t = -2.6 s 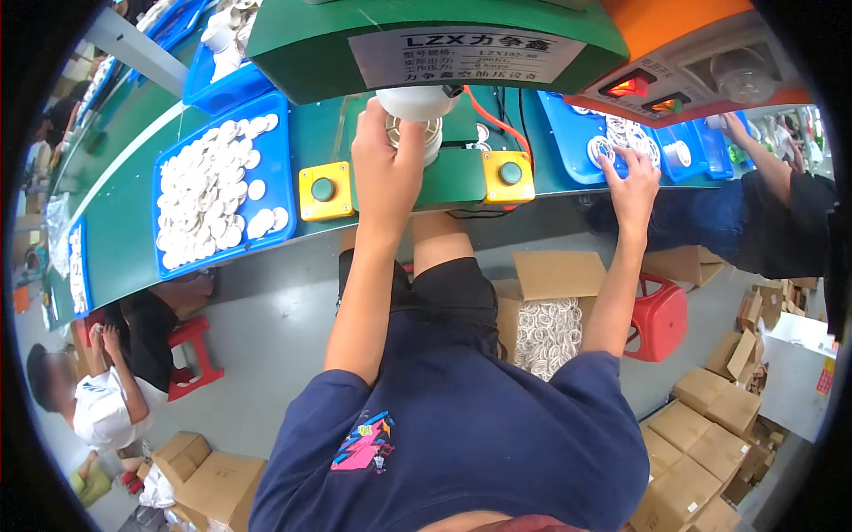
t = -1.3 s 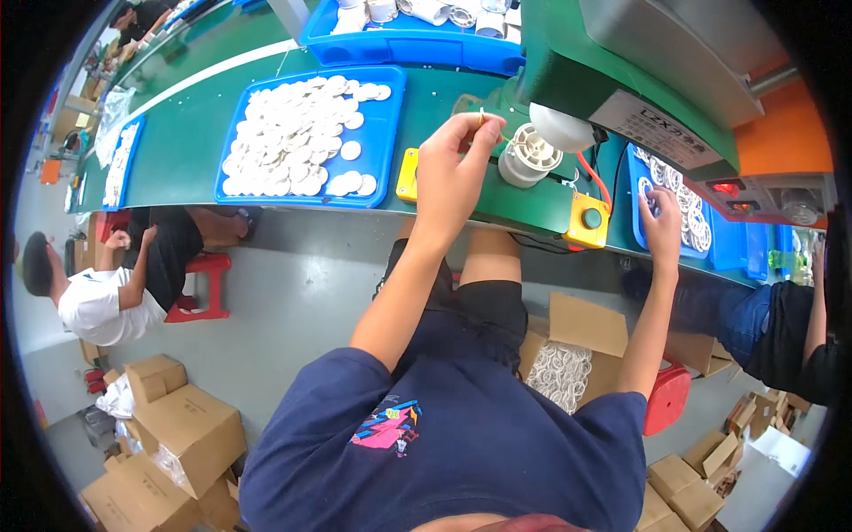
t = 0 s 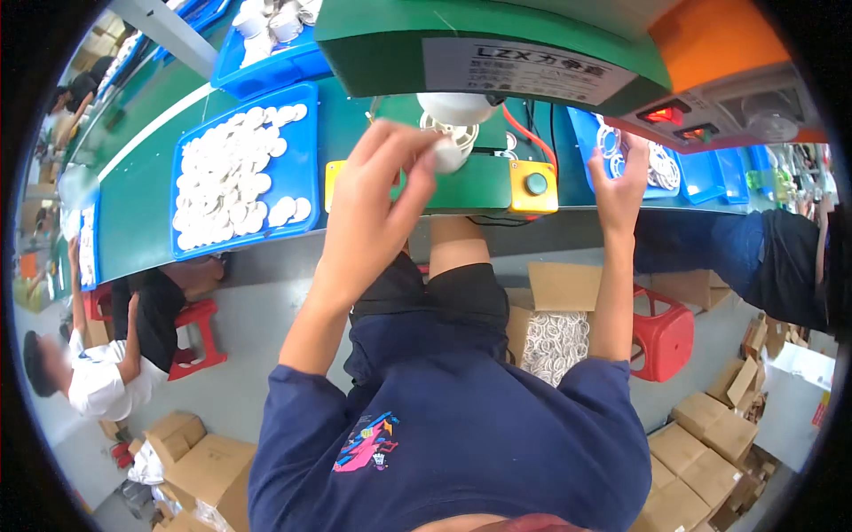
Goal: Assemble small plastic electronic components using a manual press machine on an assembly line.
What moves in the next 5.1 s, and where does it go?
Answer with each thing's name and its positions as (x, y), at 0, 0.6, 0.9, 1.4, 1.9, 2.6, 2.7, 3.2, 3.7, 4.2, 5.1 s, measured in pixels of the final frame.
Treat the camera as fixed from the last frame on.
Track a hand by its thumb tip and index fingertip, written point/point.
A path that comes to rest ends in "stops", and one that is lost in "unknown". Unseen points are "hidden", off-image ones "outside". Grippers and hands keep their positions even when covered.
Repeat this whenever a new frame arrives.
white cylindrical housing with wire: (453, 140) (453, 140) (453, 140) (453, 140) (453, 140) (453, 140) (453, 140) (453, 140) (453, 140) (441, 143) (665, 181)
small white disc: (446, 156) (451, 141) (454, 134) (458, 123) (458, 123) (458, 123) (458, 123) (458, 123) hidden hidden hidden
white slotted plastic ring: (618, 164) (511, 132) (478, 118) (476, 119) (478, 120) (482, 121) (484, 121) (478, 123) hidden hidden hidden
left hand: (429, 161)/(436, 143) (448, 117)/(444, 101) (439, 117)/(443, 105) (442, 125)/(442, 105) (443, 127)/(441, 108) (451, 122)/(444, 101) (451, 123)/(446, 103) (366, 218)/(357, 189) (414, 147)/(404, 134) (376, 163)/(375, 159) (371, 155)/(372, 151)
right hand: (599, 151)/(622, 128) (499, 155)/(520, 103) (470, 147)/(485, 96) (469, 153)/(472, 112) (462, 153)/(473, 112) (463, 152)/(474, 102) (461, 151)/(475, 100) (537, 194)/(549, 182) (550, 187)/(550, 185) (451, 176)/(478, 143) (641, 185)/(680, 173)

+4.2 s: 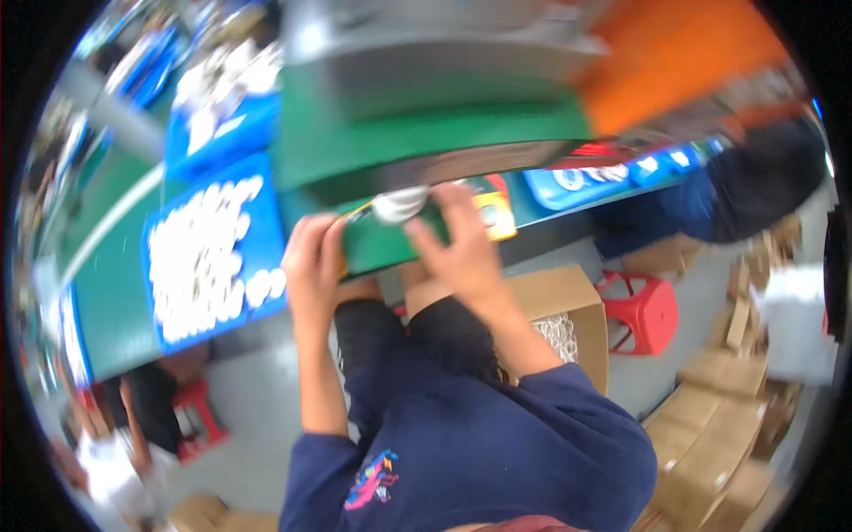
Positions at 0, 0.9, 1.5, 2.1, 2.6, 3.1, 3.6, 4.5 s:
white cylindrical housing with wire: (399, 203) (613, 183) hidden hidden hidden hidden hidden hidden
white cylindrical housing with wire: hidden hidden hidden (280, 73) (334, 130) (416, 198) (412, 190) (410, 194)
left hand: (340, 228)/(339, 225) (334, 221)/(334, 216) (300, 70)/(283, 64) (292, 71)/(279, 62) (349, 162)/(326, 93) (429, 214)/(423, 159) (433, 204)/(416, 157) (350, 210)/(343, 212)
right hand: (413, 228)/(432, 191) (591, 190)/(626, 168) (633, 143)/(656, 151) (640, 179)/(647, 179) (575, 260)/(579, 255) (534, 245)/(537, 237) (569, 182)/(582, 177) (559, 167)/(566, 161)

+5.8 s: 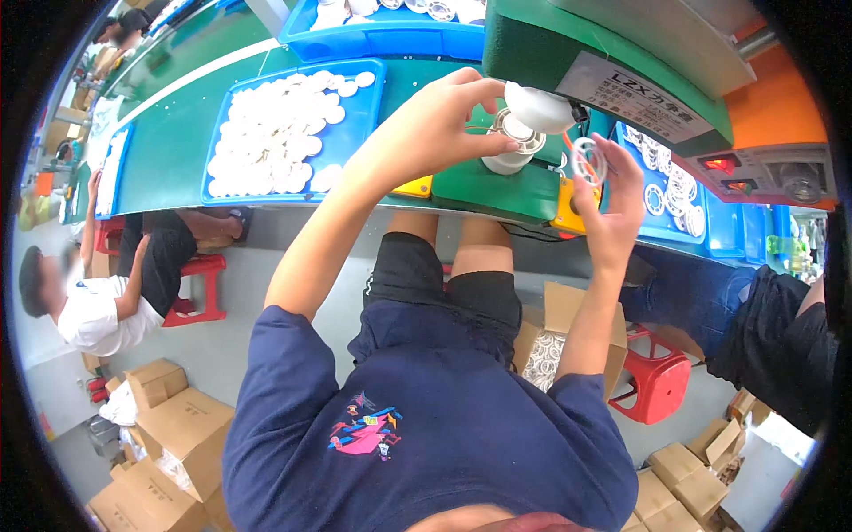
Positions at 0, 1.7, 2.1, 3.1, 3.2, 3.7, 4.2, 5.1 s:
white cylindrical housing with wire: (513, 142) (513, 142) (513, 142) (513, 142) (513, 142) (513, 142) (513, 142) (580, 168)
white slotted plastic ring: (588, 161) (519, 129) (521, 129) (520, 133) (520, 133) (520, 133) (538, 144) (569, 165)
left hand: (513, 146)/(496, 120) (513, 134)/(508, 107) (511, 140)/(509, 112) (445, 173)/(433, 146) (454, 167)/(440, 144) (425, 206)/(420, 177) (459, 144)/(442, 155) (427, 76)/(435, 95)
right hand: (575, 176)/(608, 141) (539, 165)/(532, 110) (529, 162)/(545, 104) (582, 217)/(581, 216) (584, 211)/(585, 211) (586, 208)/(585, 210) (586, 195)/(589, 194) (524, 183)/(587, 145)

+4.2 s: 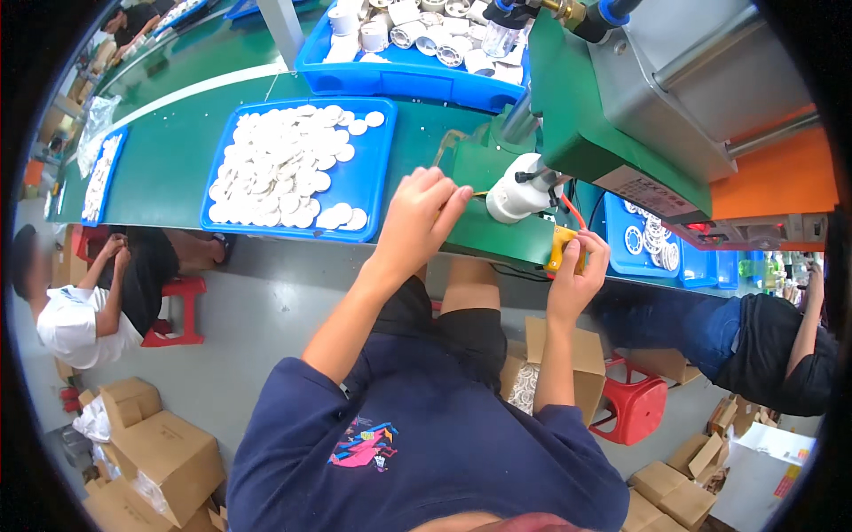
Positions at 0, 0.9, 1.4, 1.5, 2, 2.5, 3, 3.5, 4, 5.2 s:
white cylindrical housing with wire: (511, 199) (573, 224) (704, 267) (696, 260) stops
white cylindrical housing with wire: hidden hidden hidden hidden (460, 45) (506, 169) (523, 201) (519, 200) stops
white slotted plastic ring: (544, 200) (568, 220) hidden hidden hidden hidden hidden hidden hidden hidden
left hand: (469, 194)/(452, 203) (445, 127)/(447, 145) (474, 71)/(446, 52) (466, 72)/(440, 50) (463, 59)/(461, 36) (485, 149)/(486, 168) (511, 201)/(502, 184) (491, 170)/(483, 168) (376, 125)/(372, 114) (413, 193)/(420, 177)
right hand: (576, 241)/(578, 240) (524, 233)/(582, 200) (698, 255)/(709, 265) (690, 250)/(702, 261) (650, 300)/(667, 296) (528, 236)/(560, 200) (507, 208)/(510, 173) (524, 176)/(512, 172) (562, 207)/(562, 198) (616, 242)/(628, 229)

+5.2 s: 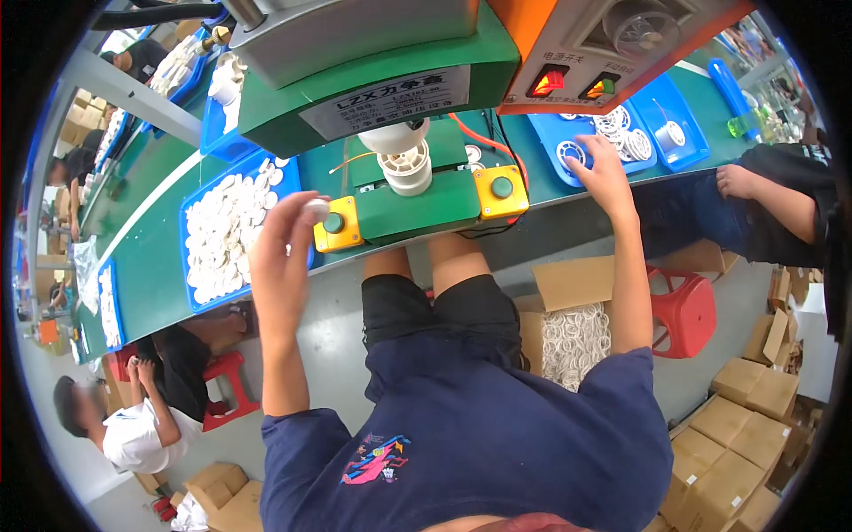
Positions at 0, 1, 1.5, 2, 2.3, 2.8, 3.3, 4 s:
small white disc: (317, 209) (367, 170) (395, 150) stops
white slotted plastic ring: (571, 156) (573, 156) (465, 141) (378, 151) (387, 151) (400, 151) (414, 148) (431, 148)
left hand: (309, 213)/(312, 195) (410, 156)/(401, 134) (443, 177)/(393, 134) (440, 171)/(387, 122) (441, 173)/(398, 121) (437, 175)/(396, 125) (441, 179)/(402, 126) (455, 174)/(402, 130)
right hand: (572, 158)/(580, 139) (571, 159)/(582, 136) (489, 149)/(501, 113) (421, 153)/(427, 127) (416, 165)/(425, 132) (430, 166)/(432, 123) (432, 164)/(440, 129) (435, 178)/(435, 128)

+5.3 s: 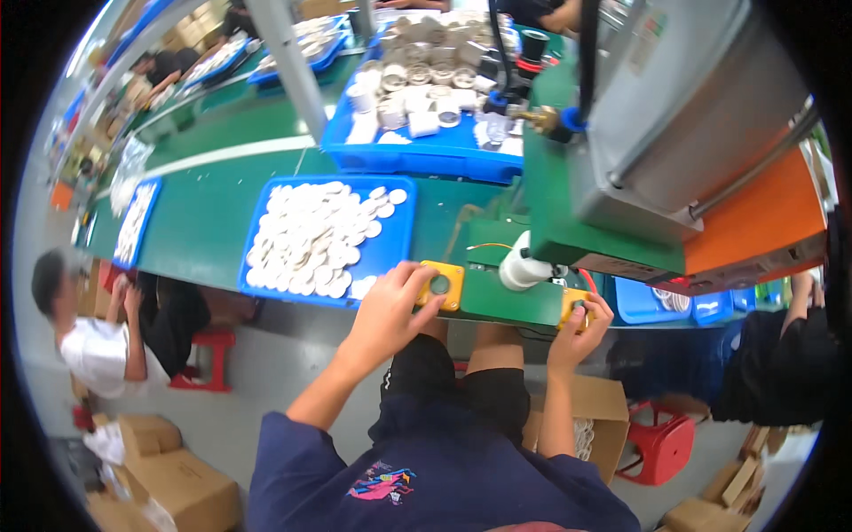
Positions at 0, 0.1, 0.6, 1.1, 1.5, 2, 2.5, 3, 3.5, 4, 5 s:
white cylindrical housing with wire: (520, 270) (520, 270) (520, 270) (515, 271) (589, 307) (706, 298) (706, 305) stops
white cylindrical housing with wire: (423, 124) (423, 124) (419, 129) (416, 136) (449, 240) (513, 260) (512, 266) (515, 261) (509, 264) stops
white slotted plastic ring: hidden hidden (527, 258) (526, 253) (562, 289) hidden hidden hidden hidden hidden hidden
left hand: (437, 301)/(433, 276) (423, 265)/(418, 250) (420, 147)/(410, 123) (429, 158)/(405, 123) (455, 261)/(443, 219) (520, 279)/(500, 245) (535, 265)/(482, 258) (514, 281)/(486, 248) (472, 266)/(477, 257) (373, 244)/(368, 235) (379, 205)/(374, 202)
right hand: (582, 308)/(588, 304) (576, 305)/(582, 297) (576, 310)/(582, 299) (502, 272)/(532, 257) (539, 295)/(574, 281) (699, 289)/(717, 292) (615, 290)/(629, 273) (506, 281)/(532, 243) (512, 283)/(531, 255) (616, 247)/(622, 246) (614, 290)/(624, 279)

